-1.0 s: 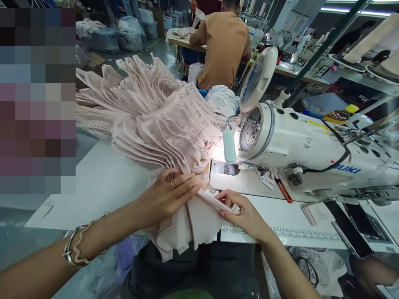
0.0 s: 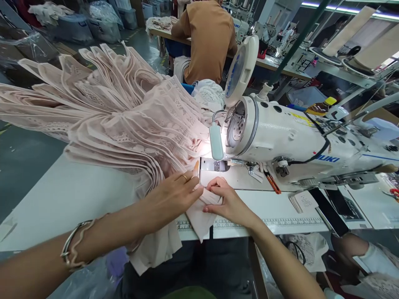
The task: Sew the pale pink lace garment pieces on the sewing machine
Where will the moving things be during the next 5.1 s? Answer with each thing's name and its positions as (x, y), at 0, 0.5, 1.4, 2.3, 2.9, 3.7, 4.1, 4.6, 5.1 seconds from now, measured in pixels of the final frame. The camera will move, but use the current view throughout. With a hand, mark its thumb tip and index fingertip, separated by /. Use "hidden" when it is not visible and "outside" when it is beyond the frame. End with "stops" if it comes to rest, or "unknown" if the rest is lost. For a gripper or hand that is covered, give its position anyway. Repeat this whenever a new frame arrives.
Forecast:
bundle of pale pink lace garment pieces: (137, 125) (128, 129) (149, 125) (134, 125) (133, 128) (133, 125) stops
small pale pink fabric tab: hidden hidden (307, 201) (221, 180) (221, 178) (218, 177) (224, 178) stops
left hand: (191, 194)/(197, 197) (182, 220)/(183, 221) (199, 177)/(214, 180) (207, 181)/(215, 176) (208, 184)/(219, 178) (210, 180)/(214, 181) (215, 183)/(221, 178) (214, 183)/(221, 177) (213, 180)/(220, 175)
right hand: (199, 207)/(208, 202) (211, 179)/(215, 176) (319, 196)/(312, 197) (230, 178)/(227, 179) (225, 172)/(225, 176) (228, 177)/(217, 173) (233, 176)/(218, 168) (232, 177)/(217, 168) (229, 174)/(218, 168)

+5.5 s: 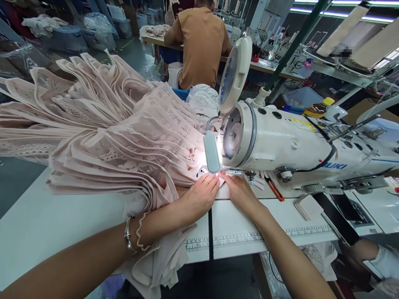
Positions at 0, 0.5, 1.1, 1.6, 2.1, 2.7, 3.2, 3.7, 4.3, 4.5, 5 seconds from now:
small pale pink fabric tab: (223, 186) (223, 187) (219, 184) (222, 184) (221, 186) (219, 181) (219, 180) (218, 179) (217, 177) (217, 175) (221, 175)
left hand: (212, 190)/(219, 181) (210, 188)/(219, 181) (203, 180)/(205, 184) (205, 180)/(211, 179) (210, 183)/(209, 188) (207, 183)/(207, 188) (207, 181)/(207, 184) (202, 184)/(210, 187) (209, 184)/(211, 182) (210, 184)/(213, 176) (211, 183)/(206, 179)
right hand: (229, 182)/(216, 178) (230, 183)/(217, 178) (230, 185)/(216, 183) (235, 182)/(221, 181) (233, 184)/(219, 186) (228, 188)/(216, 189) (228, 187)/(215, 189) (228, 187)/(214, 188) (231, 186)/(216, 180) (230, 186)/(216, 177) (230, 184)/(217, 175)

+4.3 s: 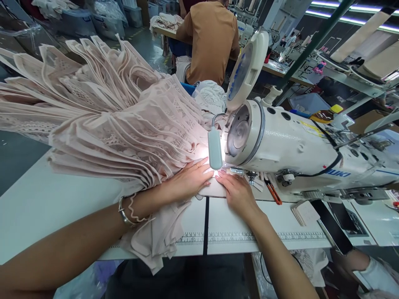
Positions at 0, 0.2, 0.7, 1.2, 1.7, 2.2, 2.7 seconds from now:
small pale pink fabric tab: (216, 174) (217, 173) (221, 173) (223, 181) (221, 184) (220, 183) (219, 181)
left hand: (208, 181)/(210, 179) (210, 181)/(213, 174) (211, 180)/(206, 175) (210, 171)/(208, 171) (212, 169)/(211, 172) stops
right hand: (230, 185)/(215, 178) (229, 185)/(215, 175) (229, 183)/(217, 173) (231, 181)/(220, 173) (231, 185)/(218, 174) (230, 186)/(217, 172) (228, 183)/(217, 169)

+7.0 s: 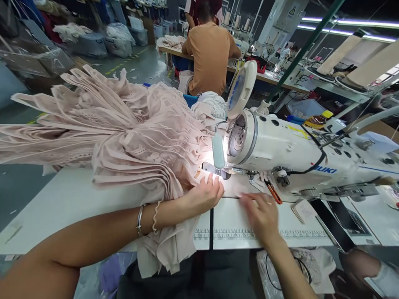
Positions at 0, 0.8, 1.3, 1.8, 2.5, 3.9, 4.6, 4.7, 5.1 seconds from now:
left hand: (213, 191)/(219, 184) (211, 187)/(220, 185) (213, 196)/(222, 187) (216, 190)/(220, 188) (216, 188)/(222, 183) (209, 175)/(208, 180) (213, 181)/(215, 183) (213, 181)/(214, 186) (212, 182)/(209, 190)
right hand: (249, 198)/(246, 201) (226, 180)/(226, 184) (226, 180)/(225, 185) (231, 187)/(217, 177) (235, 186)/(219, 174) (234, 186)/(219, 181) (235, 183)/(223, 181) (234, 184)/(222, 184) (232, 186)/(221, 186)

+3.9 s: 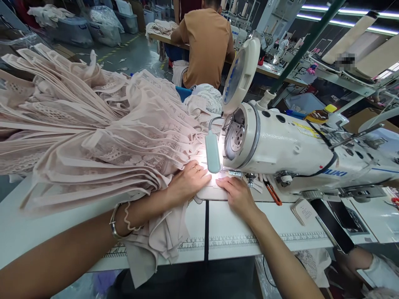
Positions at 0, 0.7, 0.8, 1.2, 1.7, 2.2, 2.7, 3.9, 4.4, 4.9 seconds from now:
left hand: (203, 176)/(203, 182) (208, 183)/(210, 185) (208, 183)/(209, 188) (206, 184)/(204, 192) (203, 185)/(207, 186) (207, 183)/(208, 183) (208, 179)/(206, 179) (206, 172)/(208, 178) stops
right hand: (231, 187)/(215, 182) (232, 185)/(219, 183) (231, 185)/(218, 185) (229, 188)/(216, 188) (229, 189)/(214, 189) (229, 188)/(214, 184) (228, 186)/(214, 176) (230, 186)/(217, 176) stops

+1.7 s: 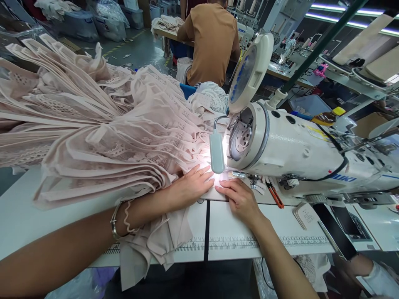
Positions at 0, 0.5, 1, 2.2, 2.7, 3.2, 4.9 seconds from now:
left hand: (205, 184)/(208, 186) (209, 183)/(210, 183) (210, 178)/(208, 178) (208, 172)/(210, 177) stops
right hand: (231, 190)/(216, 188) (231, 188)/(216, 184) (230, 187)/(216, 176) (232, 186)/(219, 175) (232, 186)/(218, 176) (231, 185)/(219, 174) (213, 214)/(220, 215)

